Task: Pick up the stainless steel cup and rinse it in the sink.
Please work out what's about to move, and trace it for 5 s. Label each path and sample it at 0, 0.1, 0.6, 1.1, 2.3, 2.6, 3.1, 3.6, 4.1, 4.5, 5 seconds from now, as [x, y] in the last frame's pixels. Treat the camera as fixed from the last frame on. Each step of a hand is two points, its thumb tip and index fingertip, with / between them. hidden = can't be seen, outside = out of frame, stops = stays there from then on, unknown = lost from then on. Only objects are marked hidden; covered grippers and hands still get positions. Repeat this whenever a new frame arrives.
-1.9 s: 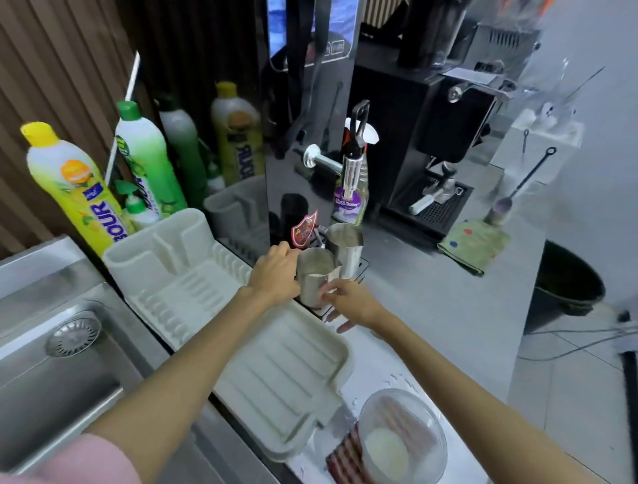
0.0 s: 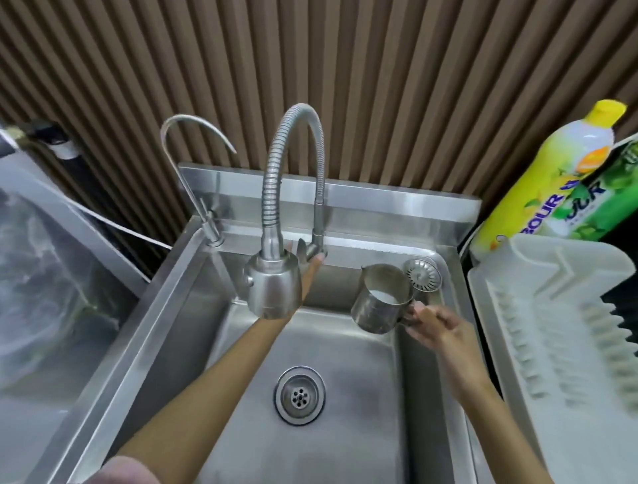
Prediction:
stainless steel cup with handle: [381, 298] [384, 295] [361, 289] [320, 310] [266, 333] [267, 350] [289, 364] [279, 360] [272, 380] [289, 352] [261, 355]
right hand: [415, 305]/[409, 314] [417, 304]/[412, 312] [397, 296]/[387, 307] [353, 314]/[348, 321] [301, 335]/[311, 353] [311, 335]/[312, 344] [322, 336]/[329, 349] [319, 340]/[322, 353] [316, 343]/[317, 349] [322, 332]/[329, 345] [307, 330]/[306, 342]

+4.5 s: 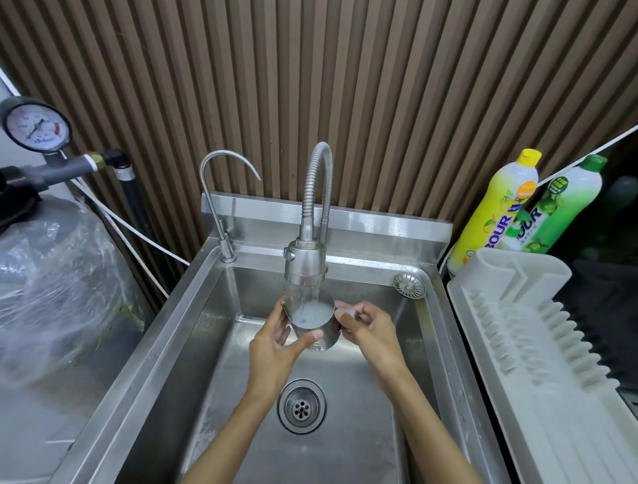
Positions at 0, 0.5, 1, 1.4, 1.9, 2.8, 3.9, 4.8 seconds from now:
stainless steel cup with handle: [314, 321] [292, 324] [309, 336] [310, 322] [294, 329] [300, 327] [295, 295] [302, 318]
left hand: [322, 339]/[302, 298] [314, 331]/[285, 283] [322, 339]/[294, 302] [318, 343]/[297, 297] [310, 331]/[281, 286] [311, 338]/[293, 295] [273, 296]/[281, 307] [324, 336]/[287, 284]
right hand: [336, 313]/[342, 322] [322, 314]/[322, 323] [333, 314]/[337, 324] [334, 317]/[340, 324] [325, 318]/[326, 326] [321, 311]/[326, 330] [304, 312]/[309, 299] [326, 312]/[339, 326]

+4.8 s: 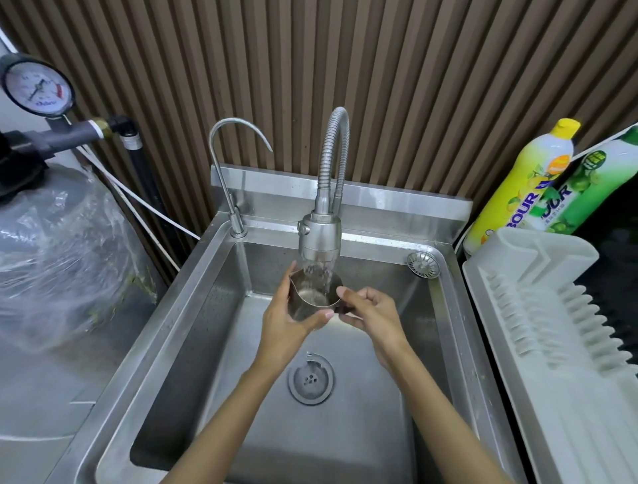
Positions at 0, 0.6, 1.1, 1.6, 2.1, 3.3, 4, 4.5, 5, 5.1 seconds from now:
stainless steel cup with handle: [314, 294] [318, 314] [322, 297] [316, 290] [326, 313] [316, 295] [326, 313] [312, 296] [312, 303] [314, 308]
left hand: [337, 313]/[300, 259] [335, 312]/[310, 281] [338, 317]/[311, 272] [334, 313]/[311, 266] [338, 316]/[316, 282] [332, 319]/[311, 270] [337, 317]/[319, 288] [330, 319]/[312, 271] [335, 309]/[312, 269] [336, 310]/[317, 275]
right hand: [339, 289]/[352, 303] [345, 289]/[350, 299] [354, 289]/[358, 299] [345, 293]/[342, 299] [352, 289]/[355, 298] [346, 295]/[349, 301] [351, 291]/[353, 300] [341, 289]/[340, 300] stops

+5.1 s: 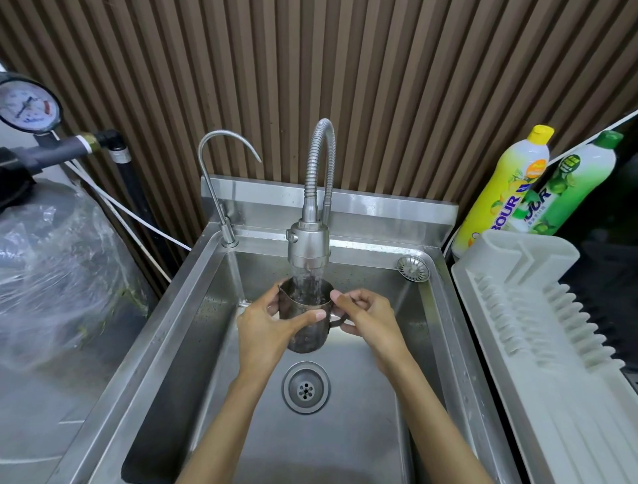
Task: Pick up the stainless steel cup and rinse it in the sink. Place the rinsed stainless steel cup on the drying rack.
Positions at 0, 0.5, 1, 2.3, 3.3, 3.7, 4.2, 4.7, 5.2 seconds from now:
stainless steel cup with handle: [305, 315] [311, 322] [305, 306] [293, 310] [308, 311] [305, 316] [343, 291] outside [628, 337]
left hand: [327, 316]/[307, 282] [327, 329]/[310, 297] [321, 328]/[301, 281] [273, 332]/[284, 329] [288, 313]/[292, 287] [319, 312]/[319, 315] [362, 318]/[344, 272] outside/[635, 312] [633, 356]/[623, 307]
right hand: [331, 292]/[335, 303] [333, 297]/[344, 314] [324, 293]/[330, 315] [305, 299]/[314, 298] [325, 307]/[333, 315] [323, 341]/[325, 330] [331, 300]/[358, 259] outside [636, 352]/outside

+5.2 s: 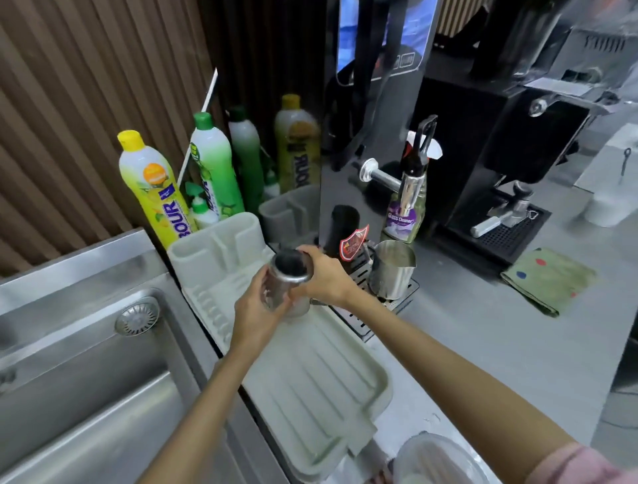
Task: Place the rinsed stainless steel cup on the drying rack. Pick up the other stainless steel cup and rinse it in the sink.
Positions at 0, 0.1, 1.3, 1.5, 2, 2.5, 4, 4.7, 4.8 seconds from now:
stainless steel cup with handle: [289, 282] [274, 276] [252, 285] stops
stainless steel cup with handle: [392, 269] [392, 269] [394, 266] [391, 270] [391, 275] [376, 284] outside outside outside
left hand: [294, 297]/[274, 262] [280, 294]/[258, 258] [381, 277]/[384, 254] [395, 252]/[386, 228] [383, 267]/[376, 260] [394, 282]/[383, 260] outside outside outside
right hand: [288, 296]/[294, 252] [273, 293]/[279, 249] [385, 293]/[387, 280] [400, 282]/[406, 275] [401, 277]/[393, 303] [399, 291]/[399, 299] outside outside outside

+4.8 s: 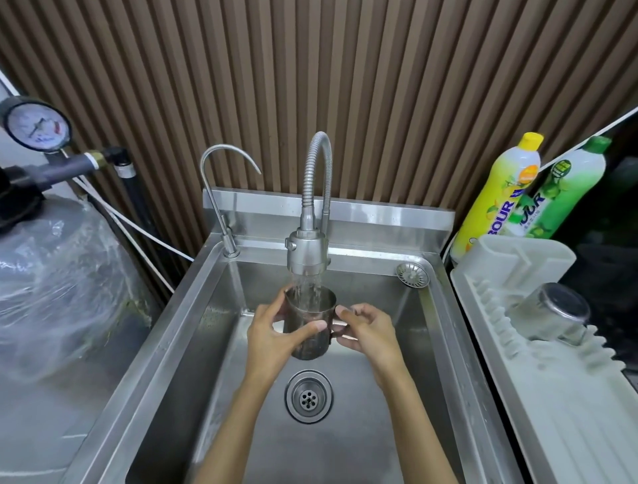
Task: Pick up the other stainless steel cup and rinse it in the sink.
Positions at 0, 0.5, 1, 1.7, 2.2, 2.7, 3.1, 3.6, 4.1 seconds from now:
stainless steel cup with handle: [309, 321] [316, 322] [311, 307] [312, 325] [312, 302] [301, 316] [303, 324] [306, 318] [307, 310]
left hand: [326, 326]/[299, 283] [328, 329]/[308, 299] [323, 331]/[298, 283] [333, 324]/[305, 290] [327, 327]/[301, 278] [322, 327]/[295, 277] [325, 326]/[298, 282] [305, 313]/[297, 285] [289, 297]/[300, 300]
right hand: [336, 308]/[342, 316] [341, 306]/[347, 314] [337, 310]/[345, 319] [340, 305]/[343, 311] [337, 303]/[343, 313] [327, 299]/[331, 318] [329, 297]/[334, 318] [324, 300]/[330, 317] [326, 298]/[328, 310]

